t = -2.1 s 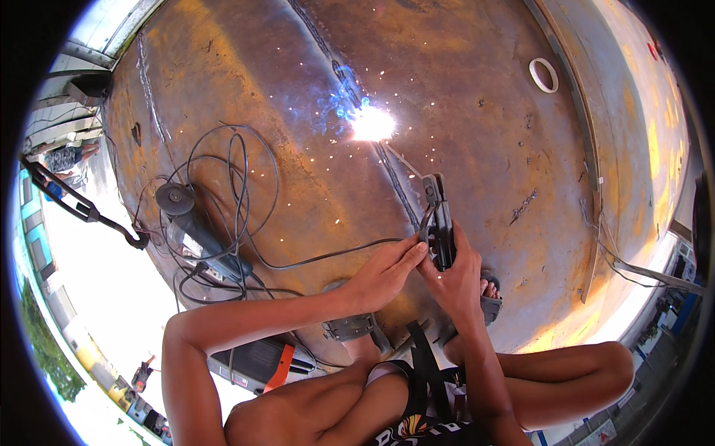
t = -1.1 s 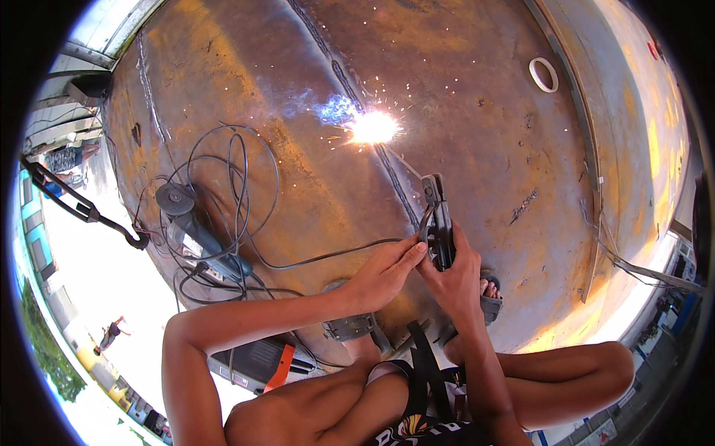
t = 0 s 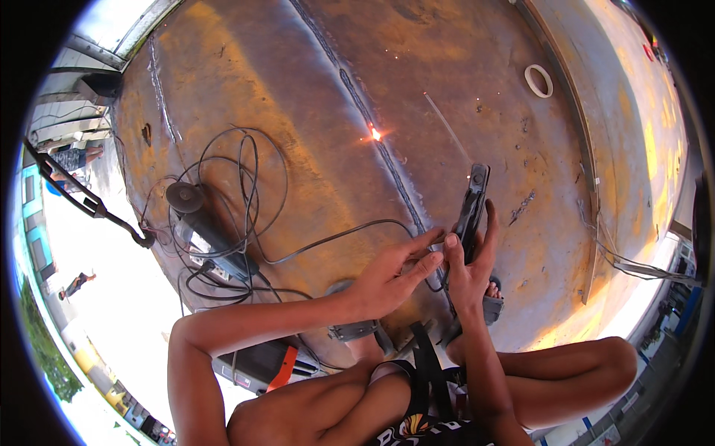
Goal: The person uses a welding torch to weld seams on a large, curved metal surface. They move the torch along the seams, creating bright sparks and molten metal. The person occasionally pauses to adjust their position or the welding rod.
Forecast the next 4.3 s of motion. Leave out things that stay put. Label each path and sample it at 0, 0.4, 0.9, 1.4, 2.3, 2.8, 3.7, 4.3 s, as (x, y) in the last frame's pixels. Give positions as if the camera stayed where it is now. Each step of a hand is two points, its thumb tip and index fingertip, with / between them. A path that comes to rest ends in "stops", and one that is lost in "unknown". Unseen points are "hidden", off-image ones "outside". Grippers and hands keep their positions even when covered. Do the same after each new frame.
black welding electrode holder with rod: (471, 212) (470, 223) (436, 222) (430, 222) (417, 191) outside outside (159, 41)
right hand: (450, 234)/(489, 203) (484, 219)/(474, 210) (429, 220)/(439, 201) (421, 223)/(430, 209) (403, 191)/(423, 164) (230, 17)/outside outside (156, 35)/(166, 44)

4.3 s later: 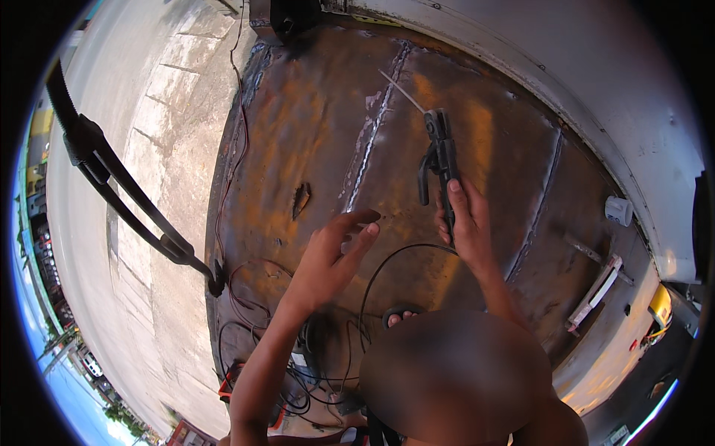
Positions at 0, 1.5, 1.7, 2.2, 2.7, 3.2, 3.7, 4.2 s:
black welding electrode holder with rod: (442, 165) (449, 209) (426, 168) (423, 112) (418, 104) (414, 103) (410, 103) (408, 102)
left hand: (373, 225)/(370, 217) (345, 271)/(355, 255) (389, 202)/(392, 192) (422, 136)/(419, 131) (420, 133)/(400, 127) (420, 133)/(404, 126) (419, 134)/(404, 124) (415, 134)/(399, 123)
right hand: (455, 176)/(438, 172) (439, 235)/(448, 207) (430, 191)/(447, 162) (425, 138)/(441, 115) (423, 127)/(437, 106) (420, 130)/(434, 109) stops

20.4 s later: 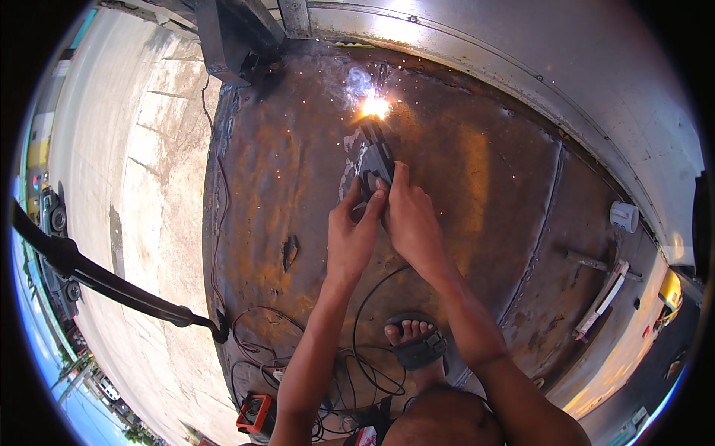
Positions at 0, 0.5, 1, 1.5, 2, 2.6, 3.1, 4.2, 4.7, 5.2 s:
left hand: (379, 192)/(375, 180) (379, 191)/(374, 179) (379, 193)/(378, 182) (377, 192)/(368, 179) (376, 194)/(360, 181) (377, 195)/(359, 183) stops
right hand: (381, 188)/(396, 173) (382, 188)/(396, 174) (382, 189)/(396, 173) (380, 193)/(396, 176) (379, 195)/(395, 178) (380, 197)/(395, 182) (381, 198)/(394, 187) (378, 196)/(393, 189) (380, 200)/(394, 184) (377, 197)/(392, 191)

